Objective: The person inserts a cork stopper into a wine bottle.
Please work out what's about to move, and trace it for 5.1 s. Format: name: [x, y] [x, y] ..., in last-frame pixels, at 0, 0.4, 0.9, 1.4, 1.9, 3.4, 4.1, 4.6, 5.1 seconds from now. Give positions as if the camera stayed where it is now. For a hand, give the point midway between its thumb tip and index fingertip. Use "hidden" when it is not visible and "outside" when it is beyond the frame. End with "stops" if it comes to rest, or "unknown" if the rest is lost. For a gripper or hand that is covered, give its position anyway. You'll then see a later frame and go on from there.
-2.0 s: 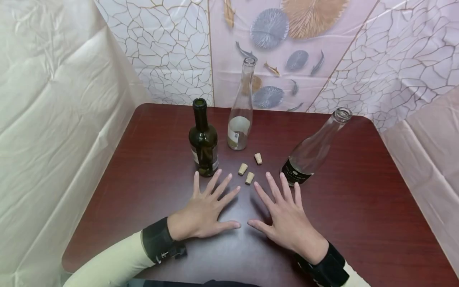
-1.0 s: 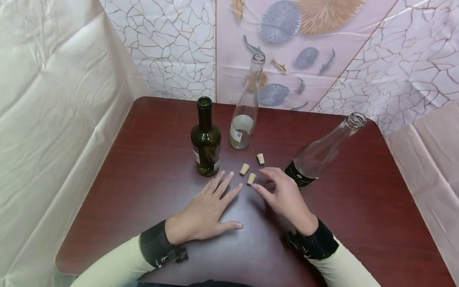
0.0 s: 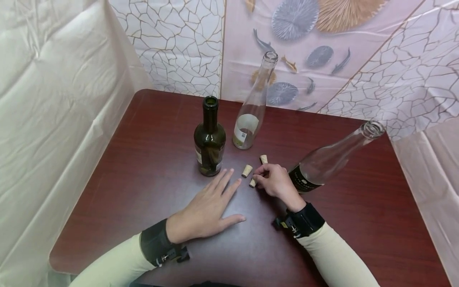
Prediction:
left hand: [247, 197] [250, 188] [260, 176] [259, 176] [258, 176] [258, 182] [213, 128] [217, 114] [217, 120]
right hand: [258, 175] [260, 171] [263, 172] [263, 173] [270, 173] [264, 178] [263, 177] [263, 178] [257, 169]

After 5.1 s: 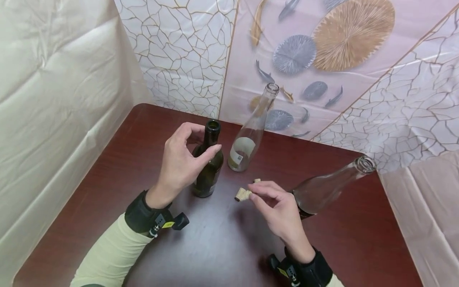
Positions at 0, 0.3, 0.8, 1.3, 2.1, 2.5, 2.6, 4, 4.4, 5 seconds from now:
tan cork stopper: [246, 195] [241, 179] [235, 164] [232, 149] [225, 126] [218, 117] [216, 116] [207, 123] stops
right hand: [253, 191] [248, 175] [243, 159] [239, 144] [231, 120] [223, 110] [221, 110] [211, 118] [211, 118] [217, 116]

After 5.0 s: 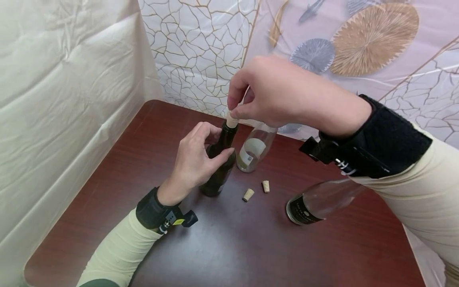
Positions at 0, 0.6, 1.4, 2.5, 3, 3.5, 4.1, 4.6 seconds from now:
tan cork stopper: [232, 120] [231, 121] [231, 121] [212, 107] [204, 100] stops
dark green wine bottle: [221, 163] [220, 162] [220, 162] [206, 155] [199, 150] stops
left hand: [231, 143] [231, 142] [231, 142] [215, 133] [206, 121] [237, 180] [233, 194] [230, 192]
right hand: [239, 116] [239, 119] [238, 119] [280, 136] [278, 136] [280, 146] [281, 173] [280, 178]

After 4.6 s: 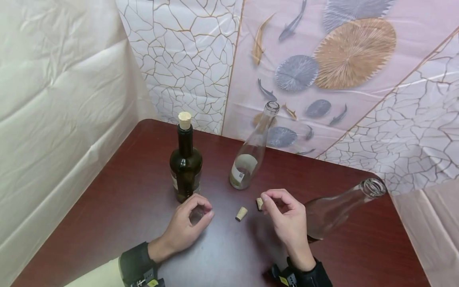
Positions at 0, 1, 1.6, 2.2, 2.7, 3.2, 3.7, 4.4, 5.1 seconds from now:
tan cork stopper: [242, 214] [243, 212] [244, 212] [248, 208] [248, 209] [249, 205] [250, 206] stops
left hand: [216, 210] [216, 208] [218, 208] [240, 205] [248, 206] [249, 205] [252, 207] [253, 212] [253, 207]
right hand: [268, 194] [247, 209] [245, 212] [250, 209] [251, 210] [252, 205] [260, 203] [257, 208] [259, 208]

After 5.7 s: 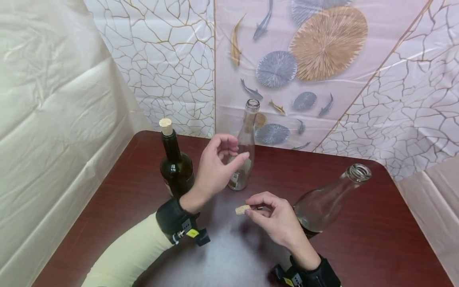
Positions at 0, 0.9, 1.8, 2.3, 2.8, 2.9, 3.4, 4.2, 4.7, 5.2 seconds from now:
tan cork stopper: [242, 210] [243, 212] [244, 213] [245, 212] [244, 212] [244, 212] [243, 212] [241, 213] [246, 210] [255, 191]
clear glass bottle with white label: [245, 150] [243, 151] [242, 158] [240, 163] [236, 168] [236, 169] [233, 173] [229, 179] stops
left hand: [246, 149] [255, 124] [253, 131] [249, 137] [246, 142] [245, 144] [242, 148] [238, 155] stops
right hand: [250, 207] [249, 207] [250, 208] [250, 207] [250, 206] [250, 207] [249, 207] [247, 208] [252, 205] [260, 187]

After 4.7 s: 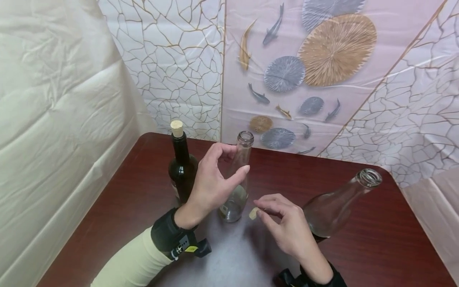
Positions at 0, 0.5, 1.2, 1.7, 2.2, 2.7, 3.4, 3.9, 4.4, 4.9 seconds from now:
tan cork stopper: [254, 213] [265, 193] [262, 159] [261, 142] [250, 126] [242, 130] [242, 134] stops
right hand: [260, 208] [269, 190] [266, 154] [265, 135] [255, 117] [245, 124] [244, 130] stops

